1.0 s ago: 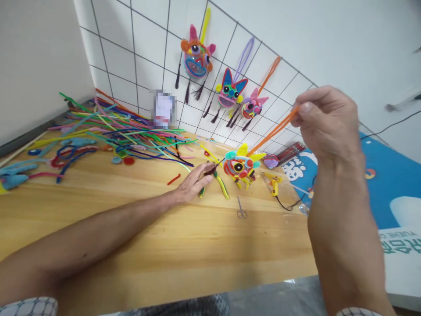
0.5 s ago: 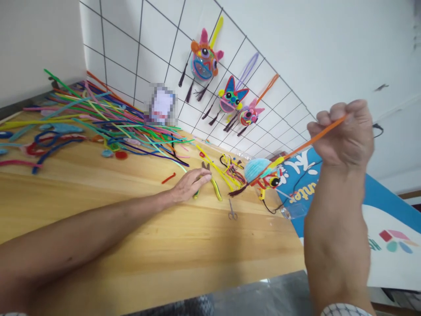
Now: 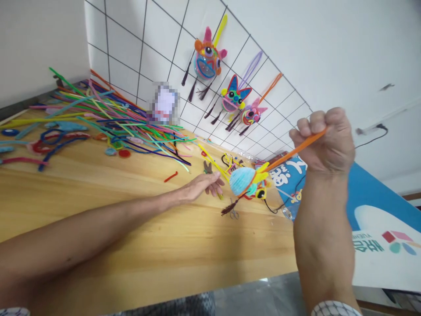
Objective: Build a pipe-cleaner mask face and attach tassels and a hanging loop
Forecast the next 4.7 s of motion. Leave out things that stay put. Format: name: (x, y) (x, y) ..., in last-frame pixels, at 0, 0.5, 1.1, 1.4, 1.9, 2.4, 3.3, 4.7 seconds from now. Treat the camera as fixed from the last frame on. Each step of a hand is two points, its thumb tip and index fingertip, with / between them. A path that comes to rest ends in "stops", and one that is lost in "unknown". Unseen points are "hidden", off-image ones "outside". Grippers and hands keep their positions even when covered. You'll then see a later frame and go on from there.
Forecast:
pipe-cleaner mask with yellow horns, light-blue back and orange loop: (248, 183) (238, 185) (234, 170) (238, 174) (233, 180) (222, 181) (227, 181) (232, 185)
left hand: (218, 171)/(223, 187) (217, 164)/(226, 181) (219, 163)/(219, 169) (222, 172)/(218, 174) (218, 166)/(209, 181) (211, 171)/(197, 181) (211, 188)/(216, 174) (194, 242)/(218, 225)
right hand: (325, 132)/(327, 124) (268, 127)/(266, 127) (236, 173)/(240, 162) (229, 176)/(233, 166) (228, 182)/(226, 171) (218, 182)/(218, 176) (226, 178)/(227, 174) (260, 187)/(261, 187)

